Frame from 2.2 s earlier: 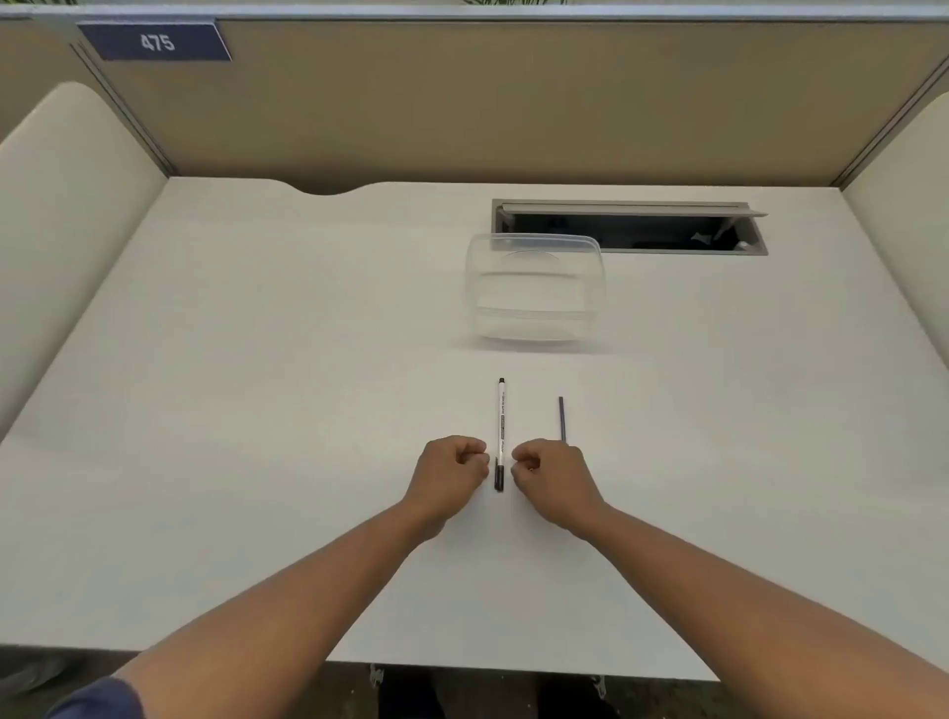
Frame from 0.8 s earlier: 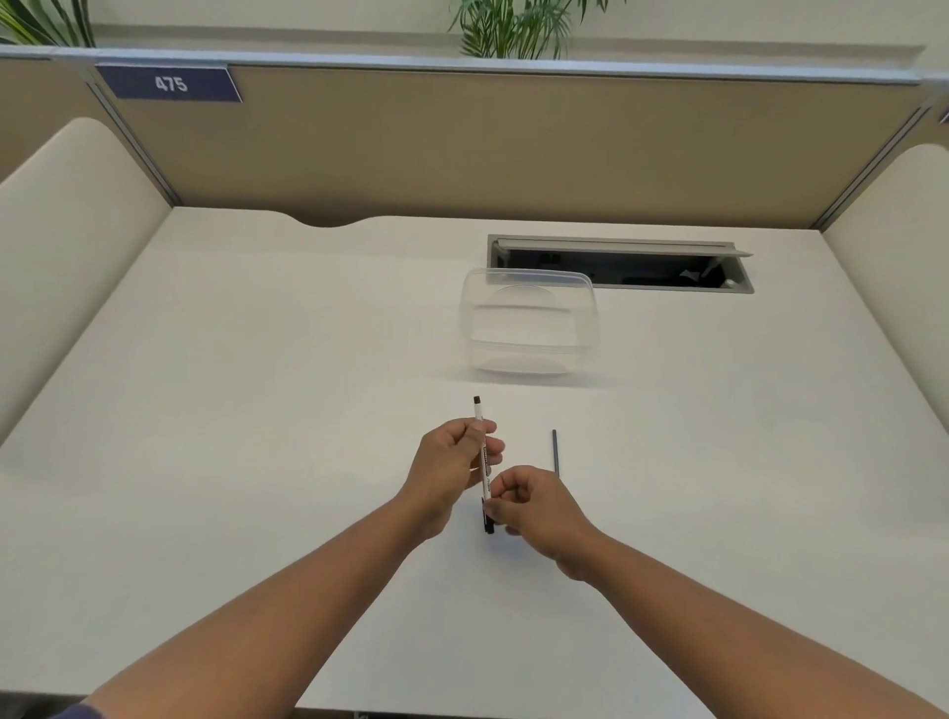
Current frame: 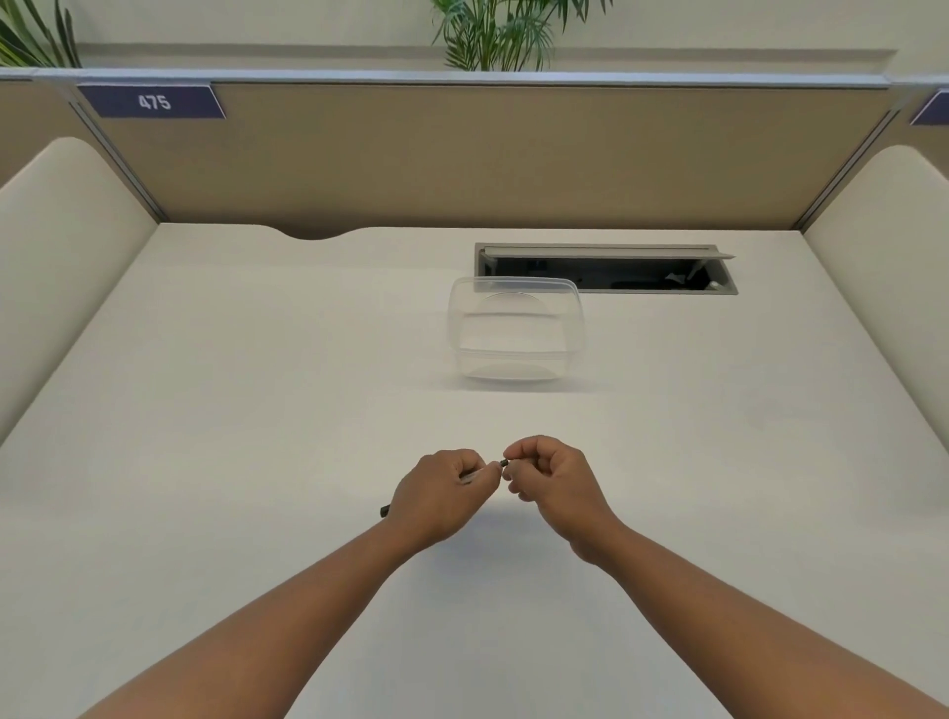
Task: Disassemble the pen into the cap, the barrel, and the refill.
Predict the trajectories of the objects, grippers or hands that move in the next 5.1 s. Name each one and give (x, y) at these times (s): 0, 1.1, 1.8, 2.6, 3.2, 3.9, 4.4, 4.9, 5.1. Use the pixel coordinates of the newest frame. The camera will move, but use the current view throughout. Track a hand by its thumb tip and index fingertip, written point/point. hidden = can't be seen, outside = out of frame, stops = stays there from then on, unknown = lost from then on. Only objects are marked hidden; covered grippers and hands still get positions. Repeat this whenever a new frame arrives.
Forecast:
white pen barrel with black cap: (449, 485) (443, 491) (447, 499) (448, 492) (447, 494) (509, 468) (537, 487) stops
left hand: (493, 464)/(463, 491) (501, 492)/(495, 506) (506, 500)/(493, 513) (507, 491)/(487, 511) (501, 480)/(501, 498) (492, 455)/(497, 457) (476, 482)/(462, 500) (484, 482)/(479, 505) (490, 483)/(476, 503)
right hand: (513, 469)/(505, 460) (518, 497)/(519, 499) (522, 504)/(528, 505) (518, 501)/(521, 498) (517, 492)/(520, 487) (503, 472)/(504, 480) (498, 478)/(528, 504) stops

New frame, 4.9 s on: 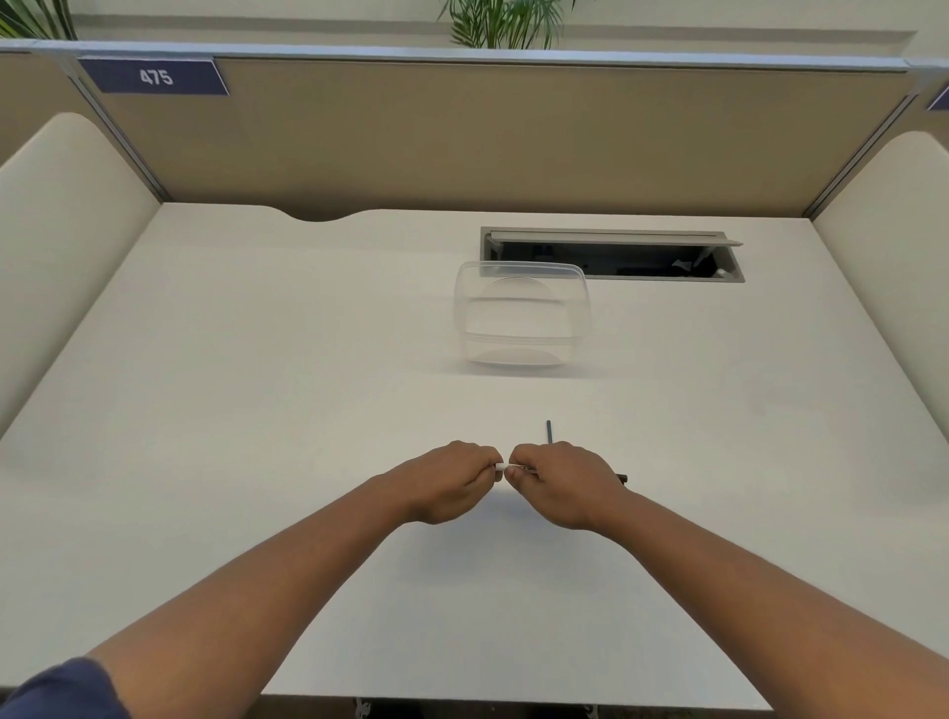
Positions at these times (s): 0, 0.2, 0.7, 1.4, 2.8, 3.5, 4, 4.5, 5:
white pen barrel with black cap: (543, 471) (543, 472) (554, 475) (551, 477) (503, 489) (456, 452) (457, 450) stops
short black pen end plug: hidden hidden hidden hidden (503, 427) hidden hidden hidden (530, 455)
left hand: (490, 464)/(484, 486) (495, 465)/(481, 485) (501, 471)/(485, 483) (497, 460)/(481, 476) (510, 442)/(509, 446) (511, 453)/(515, 453) stops
right hand: (506, 464)/(522, 482) (506, 465)/(529, 485) (509, 464)/(525, 487) (505, 462)/(524, 484) (508, 459)/(516, 449) (523, 455)/(525, 465) (521, 449)/(526, 453) (522, 452)/(524, 454) (532, 439)/(528, 463)

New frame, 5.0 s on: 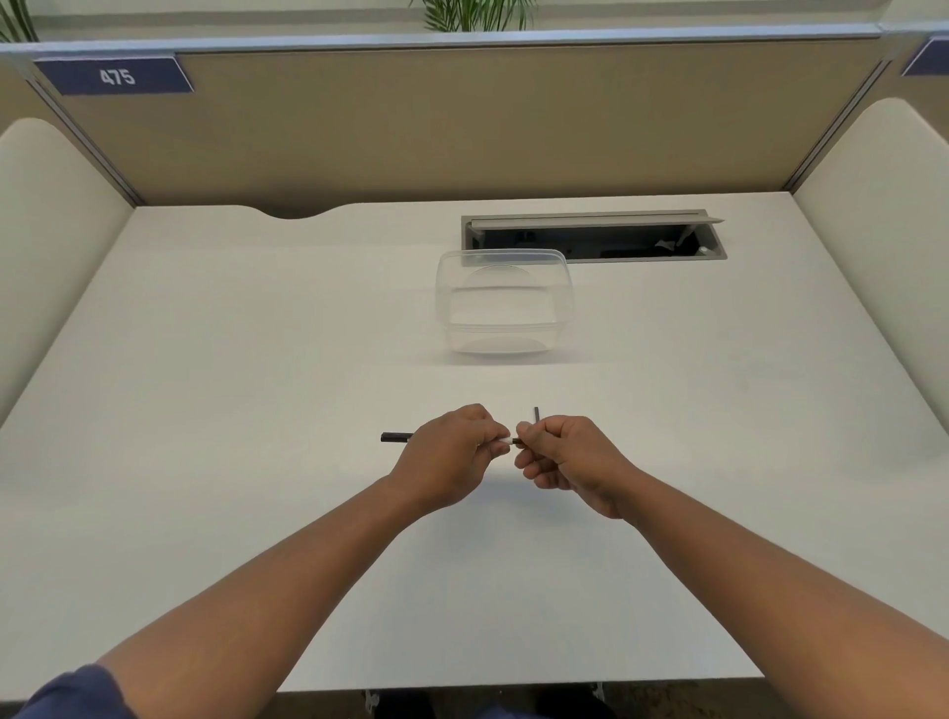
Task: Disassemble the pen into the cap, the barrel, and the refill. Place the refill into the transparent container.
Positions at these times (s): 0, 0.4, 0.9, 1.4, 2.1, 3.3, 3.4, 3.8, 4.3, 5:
white pen barrel with black cap: (449, 439) (450, 440) (452, 436) (449, 443) (447, 448) (456, 455) (456, 456) (460, 455) (484, 453) (538, 412)
short black pen end plug: (516, 442) hidden hidden hidden (519, 449) (571, 423) (572, 423) (569, 425) hidden hidden
left hand: (503, 440)/(506, 439) (504, 441)/(508, 443) (505, 442)/(510, 444) (501, 437)/(502, 454) (503, 446)/(512, 450) (480, 404)/(490, 405) (478, 404)/(488, 404) (476, 400)/(486, 400) (470, 398)/(477, 397) (501, 434)/(491, 441)
right hand: (517, 425)/(515, 450) (515, 437)/(516, 450) (514, 439)/(518, 440) (523, 441)/(525, 444) (530, 452)/(524, 453) (575, 440)/(578, 440) (575, 439)/(579, 440) (572, 442)/(581, 443) (560, 440)/(562, 431) (530, 416)/(533, 409)

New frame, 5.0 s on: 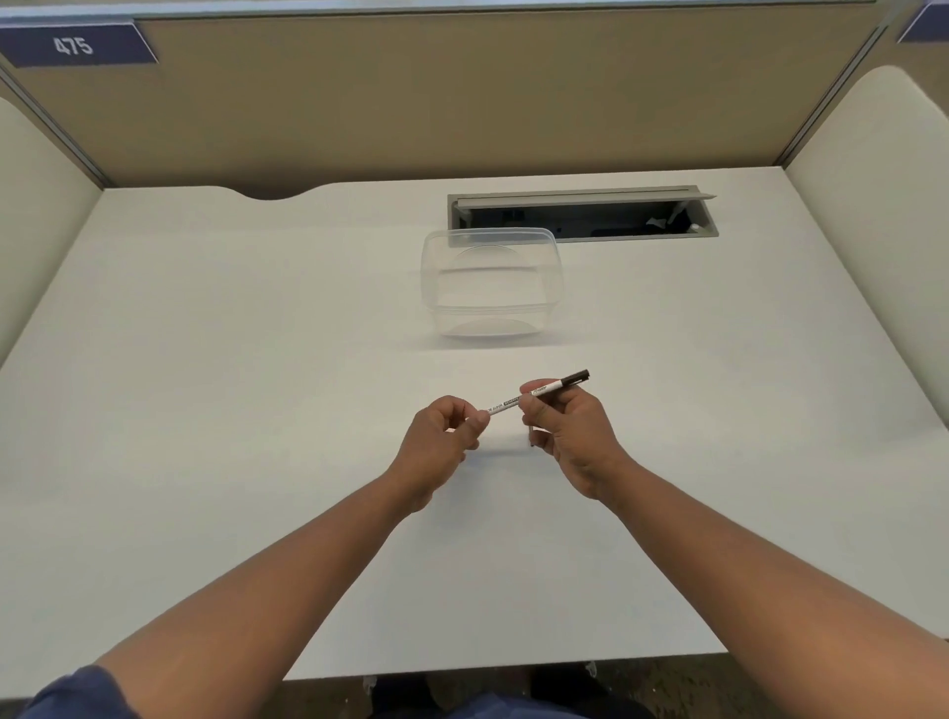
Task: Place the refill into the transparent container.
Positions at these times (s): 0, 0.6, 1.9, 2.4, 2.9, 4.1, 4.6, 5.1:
white pen barrel with black cap: (528, 396) (529, 381) (511, 397) (517, 394) (526, 383) (545, 358) (506, 403) (492, 405)
left hand: (490, 419)/(481, 427) (445, 489)/(450, 379) (433, 491)/(448, 385) (433, 492)/(448, 386) (471, 458)/(458, 391) (493, 434)/(497, 427) (497, 407)/(495, 399) (497, 402)/(499, 393)
right hand: (520, 400)/(523, 393) (519, 382)/(521, 379) (501, 403)/(504, 410) (506, 400)/(507, 405) (512, 390)/(515, 397) (529, 360)/(531, 369) (506, 404)/(501, 387) (502, 412)/(485, 416)

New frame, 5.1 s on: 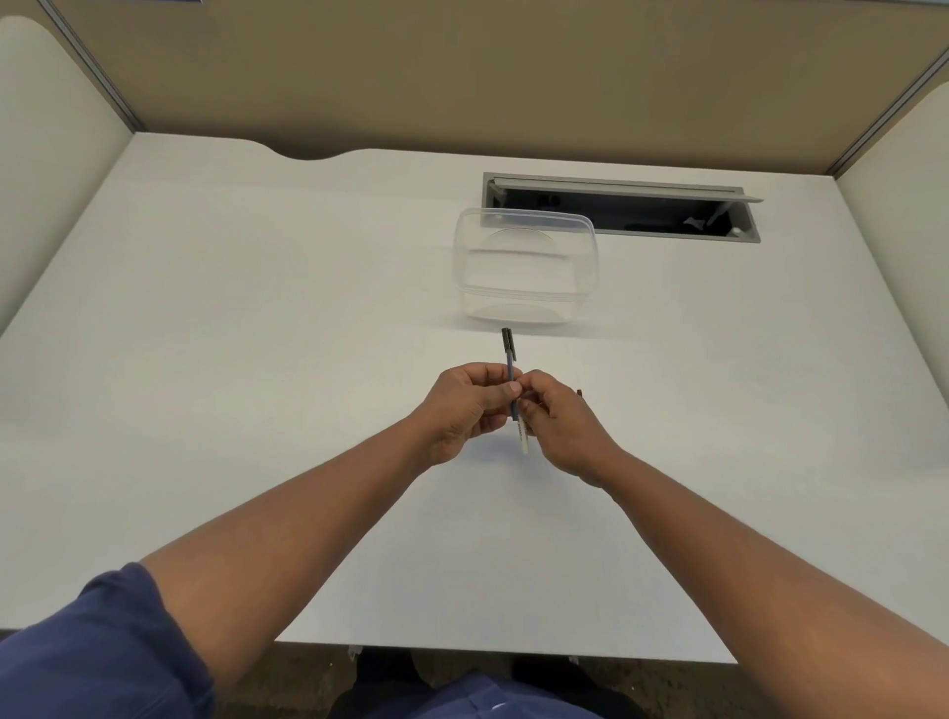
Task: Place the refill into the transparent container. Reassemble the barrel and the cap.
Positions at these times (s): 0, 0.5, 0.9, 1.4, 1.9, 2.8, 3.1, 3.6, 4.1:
white pen barrel with black cap: (516, 391) (513, 391) (494, 378) (461, 344) (448, 319) (444, 329) (445, 329) (446, 325) (454, 349)
dark pen refill: (513, 388) (512, 385) (526, 374) (533, 318) (517, 263) (512, 285) stops
left hand: (521, 388)/(523, 379) (522, 390)/(521, 379) (505, 373)/(502, 371) (469, 345)/(451, 325) (452, 318)/(441, 306) (449, 327)/(437, 316) (450, 328)/(438, 317) (453, 322)/(440, 311) (458, 347)/(446, 335)
right hand: (525, 399)/(508, 401) (511, 408)/(504, 401) (524, 390)/(527, 396) (545, 333)/(532, 335) (541, 263)/(522, 267) (536, 280)/(522, 285) (538, 281)/(523, 283) (529, 260)/(517, 257) (497, 362)/(502, 359)

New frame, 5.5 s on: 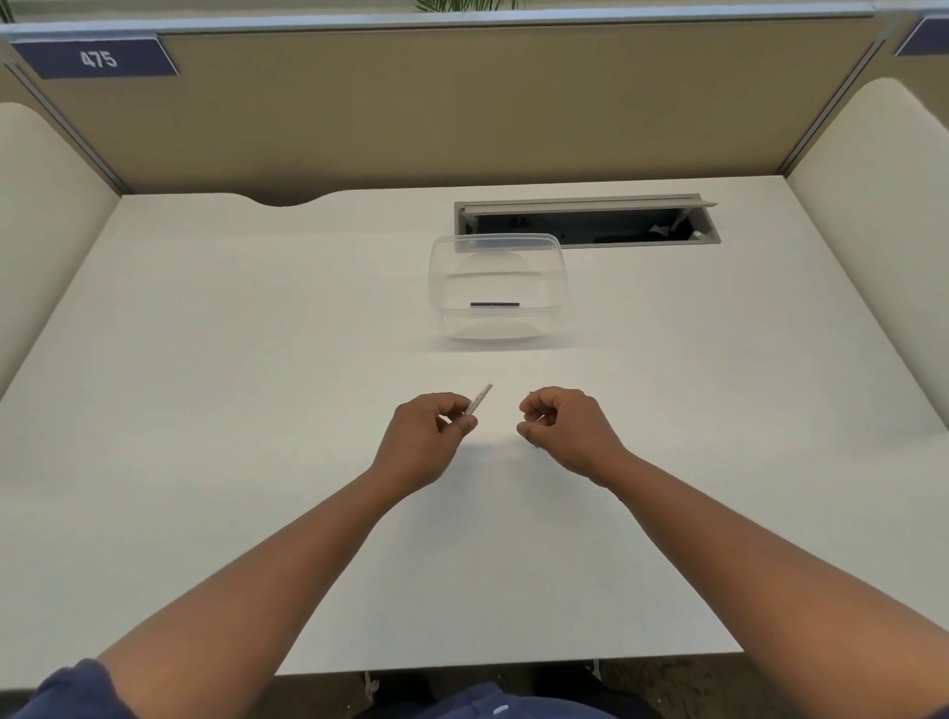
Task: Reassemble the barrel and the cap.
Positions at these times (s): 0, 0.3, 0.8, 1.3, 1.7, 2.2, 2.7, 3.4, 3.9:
white pen barrel with black cap: (461, 420) (463, 436) (462, 437) (461, 439) (459, 436) (456, 428) (449, 428) (457, 425) (472, 418)
blue pen refill: (534, 420) (534, 420) (535, 418) (513, 411) (505, 388) (505, 372) (509, 388) hidden hidden
right hand: (525, 427)/(526, 418) (541, 435)/(552, 441) (542, 440)/(548, 448) (527, 439)/(535, 441) (529, 404)/(523, 396) (531, 369)/(530, 375) (532, 385)/(534, 391) (511, 407)/(512, 382) (513, 431)/(515, 408)

